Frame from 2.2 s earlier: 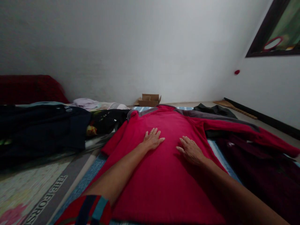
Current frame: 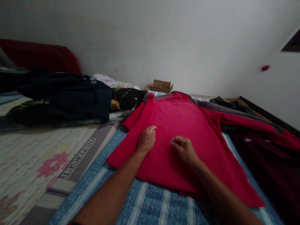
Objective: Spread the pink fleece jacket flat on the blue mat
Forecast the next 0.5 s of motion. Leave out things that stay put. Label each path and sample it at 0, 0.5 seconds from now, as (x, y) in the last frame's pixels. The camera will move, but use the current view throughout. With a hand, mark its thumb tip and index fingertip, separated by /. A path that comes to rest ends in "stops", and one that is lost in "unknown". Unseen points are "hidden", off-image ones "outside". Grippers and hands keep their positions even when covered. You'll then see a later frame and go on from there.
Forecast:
right hand: (172, 143)/(171, 147) (158, 157)/(157, 161)

